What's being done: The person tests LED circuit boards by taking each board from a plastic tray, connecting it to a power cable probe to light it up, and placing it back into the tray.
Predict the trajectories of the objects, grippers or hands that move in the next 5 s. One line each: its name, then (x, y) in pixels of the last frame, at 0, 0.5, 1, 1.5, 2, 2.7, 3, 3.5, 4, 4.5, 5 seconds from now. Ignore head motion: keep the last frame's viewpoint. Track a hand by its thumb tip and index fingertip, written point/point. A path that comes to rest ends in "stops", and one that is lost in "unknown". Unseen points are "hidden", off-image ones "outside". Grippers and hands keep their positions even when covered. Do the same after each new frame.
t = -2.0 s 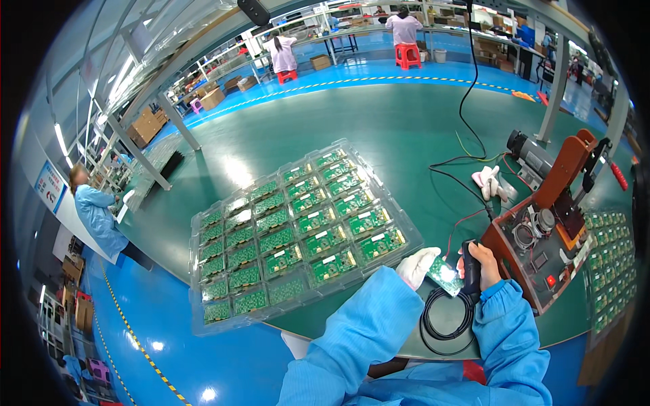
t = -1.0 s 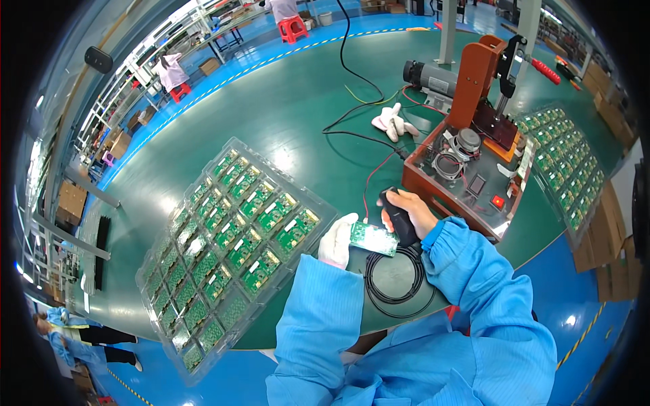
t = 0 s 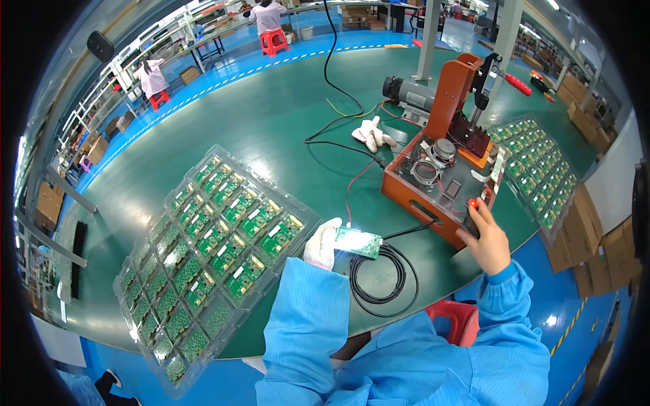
green LED circuit board: (357, 243) (357, 242) (366, 244) (335, 229) (336, 274) (215, 320) (217, 314) stops
green LED circuit board: (187, 272) (187, 272) (187, 272) (187, 272) (187, 272) (187, 272) (187, 272) (189, 264) (198, 257) (323, 241) (328, 250)
black remote control: (473, 220) (398, 235) (379, 209) (386, 208) (370, 234) (384, 213) (381, 211) (373, 217) stops
thin red power lead with white plug: (350, 186) (346, 182) (359, 182) (355, 181) (339, 215) (350, 189) (348, 187) (341, 185) (344, 189) stops
black cable with white connector: (388, 236) (385, 238) (376, 226) (368, 215) (358, 250) (363, 224) (361, 221) (353, 224) (353, 230) (353, 229) (355, 236)
left hand: (329, 228)/(338, 220) (346, 237)/(336, 215) (362, 244)/(354, 224) (328, 230)/(321, 217) (327, 274)/(319, 264) (216, 332)/(212, 325) (206, 309)/(201, 301) (194, 271)/(180, 259) (200, 255)/(188, 247) (313, 248)/(307, 235) (317, 254)/(311, 238)
right hand: (464, 226)/(474, 207) (390, 243)/(396, 225) (366, 210)/(368, 211) (368, 220)/(369, 219) (359, 250)/(359, 245) (366, 223)/(366, 222) (364, 220)/(363, 220) (360, 227)/(356, 223) (359, 232)/(358, 231) (360, 229)/(360, 231) (362, 235)/(360, 236)

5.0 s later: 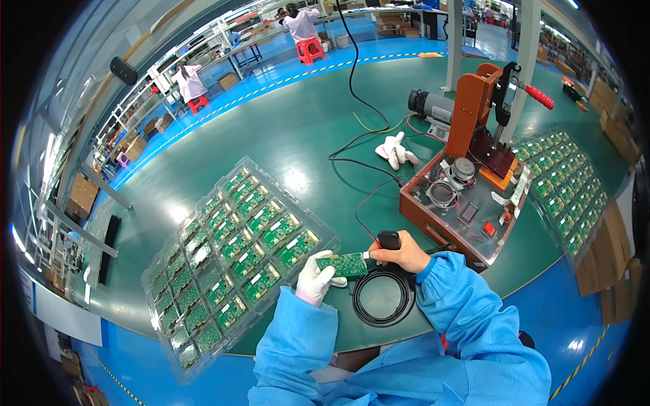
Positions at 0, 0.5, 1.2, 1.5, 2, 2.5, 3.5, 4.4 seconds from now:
green LED circuit board: (342, 265) (344, 267) (350, 264) (357, 265) (349, 267) (346, 268) (357, 265) (354, 266)
black remote control: (388, 241) (388, 244) (390, 238) (393, 224) (349, 246) (340, 252) (482, 241) (478, 178)
thin red power lead with white plug: (357, 210) (358, 211) (361, 205) (369, 199) (347, 205) (343, 210) (349, 209) (349, 214)
black cable with white connector: (367, 255) (369, 258) (378, 258) (386, 255) hidden hidden (390, 254) (385, 254)
left hand: (330, 267)/(328, 252) (332, 269)/(332, 253) (340, 270)/(337, 255) (345, 270)/(343, 258) (346, 270)/(343, 259) (347, 270)/(343, 258) (346, 271)/(344, 257) (324, 260)/(337, 249)
right hand: (373, 254)/(372, 254) (374, 258)/(375, 258) (375, 252)/(377, 251) (376, 240)/(378, 236) (345, 260)/(346, 251) (342, 259)/(340, 252) (470, 248)/(489, 226) (465, 188)/(473, 168)

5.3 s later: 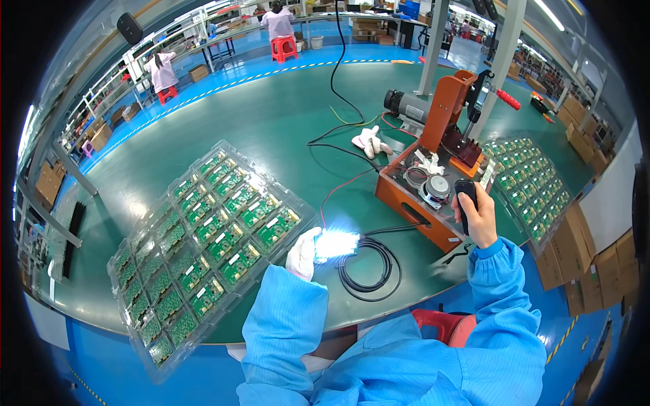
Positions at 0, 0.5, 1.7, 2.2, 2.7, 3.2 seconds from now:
black remote control: (466, 200) (467, 203) (451, 185) (439, 152) (394, 228) (369, 222)
small round metal speaker: (436, 189) (436, 189) (436, 187) (427, 157) stops
right hand: (462, 195)/(458, 194) (463, 197)/(458, 192) (435, 200)/(441, 182) (427, 159)/(435, 152) (387, 212)/(378, 203) (365, 207)/(356, 202)

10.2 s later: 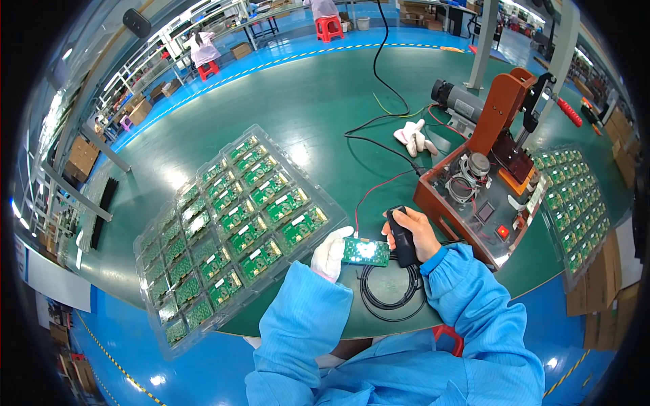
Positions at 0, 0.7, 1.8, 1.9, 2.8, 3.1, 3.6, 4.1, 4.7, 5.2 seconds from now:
green LED circuit board: (365, 252) (365, 251) (373, 247) (372, 248) (392, 245) (370, 246) (361, 260) (206, 250) (210, 242) (209, 242)
green LED circuit board: (198, 224) (198, 224) (198, 224) (198, 224) (198, 224) (198, 224) (198, 224) (198, 224) (198, 224) (192, 212)
black remote control: hidden (403, 234) (506, 239) (503, 241) (415, 224) (410, 234) (399, 247) (396, 244) (411, 235) (414, 226)
thin red power lead with white plug: (366, 194) (365, 192) (365, 196) (362, 196) hidden hidden (374, 203) (377, 196) (379, 196) (384, 196)
black cable with white connector: (392, 256) (392, 255) (401, 247) (401, 248) hidden hidden (380, 250) (375, 241) (390, 232) (395, 224)
left hand: (339, 240)/(350, 231) (339, 239)/(349, 230) (352, 232)/(359, 225) (353, 231)/(359, 223) (382, 251)/(383, 220) (356, 247)/(356, 230) (339, 271)/(341, 253) (207, 257)/(203, 247) (207, 254)/(203, 246) (201, 227)/(196, 218)

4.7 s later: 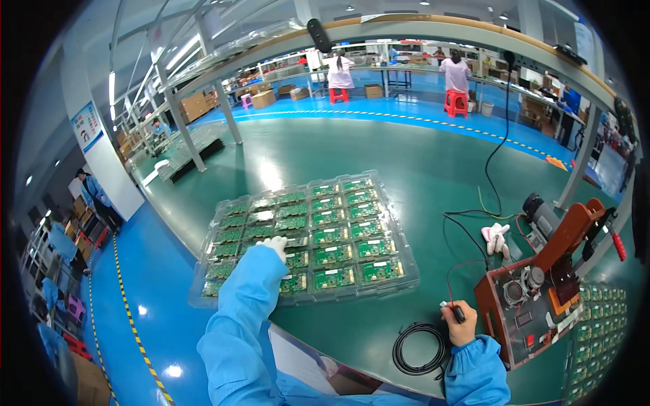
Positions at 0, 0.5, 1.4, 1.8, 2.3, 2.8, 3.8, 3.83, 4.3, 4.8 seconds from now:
green LED circuit board: (291, 222) (291, 210) (405, 292) (414, 324) (425, 331) (431, 312) (434, 314) (436, 315) (424, 318) (418, 318)
black remote control: (458, 314) (463, 309) (458, 313) (458, 325) (461, 326) (470, 308) (453, 299) (455, 299) (452, 301) (446, 308)
thin red power lead with white plug: (449, 272) (452, 274) (445, 277) (444, 286) (448, 297) (453, 276) (454, 265) stops
black cable with white connector: (444, 304) (449, 301) (442, 303) (437, 321) (443, 327) (451, 316) (446, 323) (446, 323) (444, 326) (438, 325)
left hand: (284, 249)/(283, 241) (293, 226)/(291, 216) (391, 304)/(393, 287) (405, 324)/(416, 314) (414, 327)/(429, 320) (418, 315)/(425, 298) (423, 311)/(435, 291) (424, 311)/(436, 292) (411, 315)/(420, 295) (409, 318)/(417, 297)
right hand: (444, 309)/(446, 307) (450, 303)/(451, 302) (444, 310)/(446, 308) (441, 326)/(443, 322) (448, 330)/(451, 329) (452, 308)/(453, 310) (438, 302)/(439, 299) (440, 302)/(442, 300) (433, 302)/(438, 296) (429, 306)/(433, 303)

